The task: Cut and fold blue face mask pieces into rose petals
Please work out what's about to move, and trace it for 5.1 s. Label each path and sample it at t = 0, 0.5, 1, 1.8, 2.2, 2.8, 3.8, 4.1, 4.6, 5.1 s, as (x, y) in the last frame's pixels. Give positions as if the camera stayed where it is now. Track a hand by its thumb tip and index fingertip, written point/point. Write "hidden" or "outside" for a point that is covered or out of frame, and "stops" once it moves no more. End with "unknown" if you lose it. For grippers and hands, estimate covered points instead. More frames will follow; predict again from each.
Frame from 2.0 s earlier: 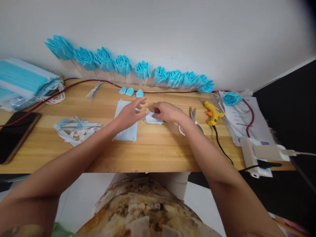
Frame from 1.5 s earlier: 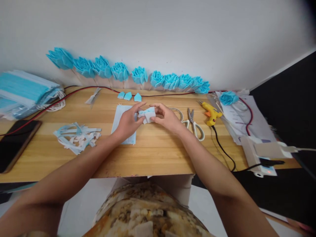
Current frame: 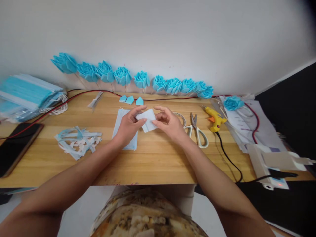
small folded pale blue mask piece: (147, 120) (154, 120) (155, 121) (158, 122) (159, 123) (159, 123) hidden hidden hidden hidden
pale pleated face mask without ear loops: (125, 129) (125, 129) (125, 129) (125, 129) (125, 129) (141, 121) (143, 115) (144, 115) (151, 130) (150, 131)
left hand: (147, 119)/(147, 108) (149, 121)/(149, 108) (152, 131)/(156, 133) (152, 136)/(157, 137) unknown
right hand: (151, 122)/(153, 110) (159, 115)/(159, 117) (154, 116)/(153, 119) (137, 112)/(138, 111) (137, 110)/(138, 112) (158, 102)/(153, 106) (152, 117)/(153, 118) (153, 116)/(153, 116) (160, 110)/(161, 113) (161, 109)/(162, 114)

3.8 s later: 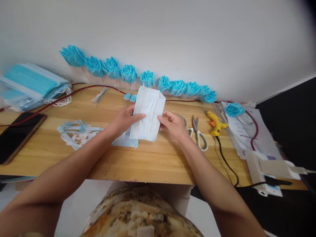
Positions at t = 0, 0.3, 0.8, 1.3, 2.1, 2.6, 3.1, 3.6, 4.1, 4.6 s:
pale pleated face mask without ear loops: (147, 114) (148, 114) (154, 129) (153, 130) (149, 121) (151, 123) (153, 116) (152, 101) (154, 96) (154, 111)
left hand: (149, 116)/(146, 112) (149, 116)/(148, 114) (154, 134)/(153, 134) (154, 130)/(153, 133) (147, 115)/(144, 121) (148, 116)/(146, 122) (149, 113)/(151, 116) (150, 116)/(149, 108) (151, 119)/(150, 106) (153, 120)/(152, 115)
right hand: (156, 116)/(156, 117) (158, 115)/(156, 115) (165, 110)/(165, 113) (166, 109)/(166, 115) (166, 109)/(161, 112) (171, 105)/(162, 111) (155, 118)/(154, 117) (150, 123)/(151, 121) (152, 121)/(154, 120) (159, 116)/(155, 114)

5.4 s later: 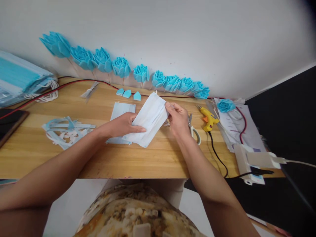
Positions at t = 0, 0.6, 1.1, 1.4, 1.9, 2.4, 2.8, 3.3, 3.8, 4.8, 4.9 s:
pale pleated face mask without ear loops: (148, 119) (155, 117) (149, 123) (144, 112) (147, 117) (145, 110) (143, 112) (140, 127) (171, 106) (166, 109) (165, 109)
left hand: (147, 132)/(146, 128) (149, 140)/(141, 142) (148, 128)/(148, 128) (143, 114)/(142, 115) (145, 119)/(143, 119) (141, 110)/(142, 109) (141, 108)/(142, 109) (147, 124)/(143, 123) (131, 121)/(131, 123) (91, 133)/(90, 129) (89, 131)/(89, 128)
right hand: (165, 102)/(165, 109) (166, 101)/(165, 104) (163, 102)/(161, 111) (155, 110)/(152, 106) (170, 98)/(157, 107) (154, 110)/(154, 111) (152, 112)/(152, 111) (153, 111)/(154, 111) (191, 96)/(191, 99) (183, 98)/(184, 102) (183, 98)/(183, 102)

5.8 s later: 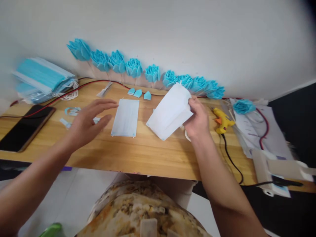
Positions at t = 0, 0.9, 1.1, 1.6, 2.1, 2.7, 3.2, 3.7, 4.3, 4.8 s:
pale pleated face mask without ear loops: (171, 111) (150, 118) (151, 113) (146, 101) (144, 102) (138, 103) (136, 103) (133, 101) (131, 99) (130, 99)
white-handled scissors: (188, 136) (188, 136) (188, 136) (188, 136) (188, 136) (188, 136) (188, 136) (200, 129) (200, 137) (201, 138)
coil of thin silver wire: hidden hidden hidden hidden (194, 119) (194, 119) (194, 119) (194, 119) (194, 119) (194, 108)
left hand: (112, 115)/(118, 107) (155, 88)/(158, 96) unknown
right hand: (189, 98)/(188, 103) (180, 103)/(176, 109) (180, 100)/(176, 105) (174, 104)/(171, 101) (168, 109)/(164, 102) (161, 116)/(162, 108) (162, 119)/(157, 109) (195, 132)/(205, 127) (202, 135)/(207, 129) (192, 117)/(191, 116)

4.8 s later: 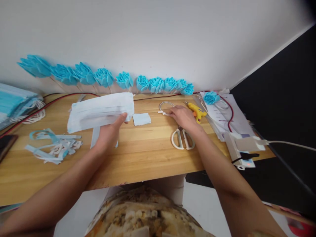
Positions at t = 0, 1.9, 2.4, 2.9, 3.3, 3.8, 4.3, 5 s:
pale pleated face mask without ear loops: (101, 111) (107, 114) (111, 113) (103, 112) (97, 111) (97, 113) (100, 113) (101, 112)
white-handled scissors: (181, 133) (148, 108) (149, 112) (147, 112) (139, 121) (135, 126) (135, 124) (136, 123)
left hand: (126, 113)/(125, 122) (130, 114)/(128, 112) (132, 115)/(131, 114) unknown
right hand: (170, 115)/(170, 114) (135, 113)/(138, 107) (136, 119)/(139, 111) (135, 120)/(138, 111) (128, 124)/(130, 120) (125, 134)/(127, 127) (122, 129)/(127, 126) (123, 129)/(126, 126)

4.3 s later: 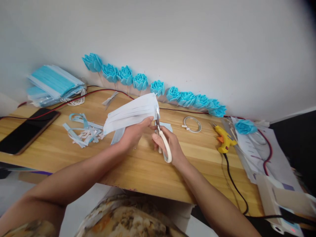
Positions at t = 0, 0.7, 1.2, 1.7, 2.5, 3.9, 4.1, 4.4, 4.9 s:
left hand: (153, 116)/(151, 123) (155, 116)/(152, 124) (154, 117)/(152, 124) (153, 114)/(151, 121) (154, 115)/(153, 113) (158, 120)/(153, 115) (158, 120)/(152, 115) (159, 120)/(153, 114) (147, 111)/(147, 108)
right hand: (148, 135)/(150, 132) (151, 135)/(150, 131) (150, 136)/(149, 129) (150, 137)/(149, 129) (155, 135)/(154, 135) (158, 134)/(158, 138) (156, 134)/(158, 139) (155, 134)/(158, 139) (151, 135)/(156, 137)

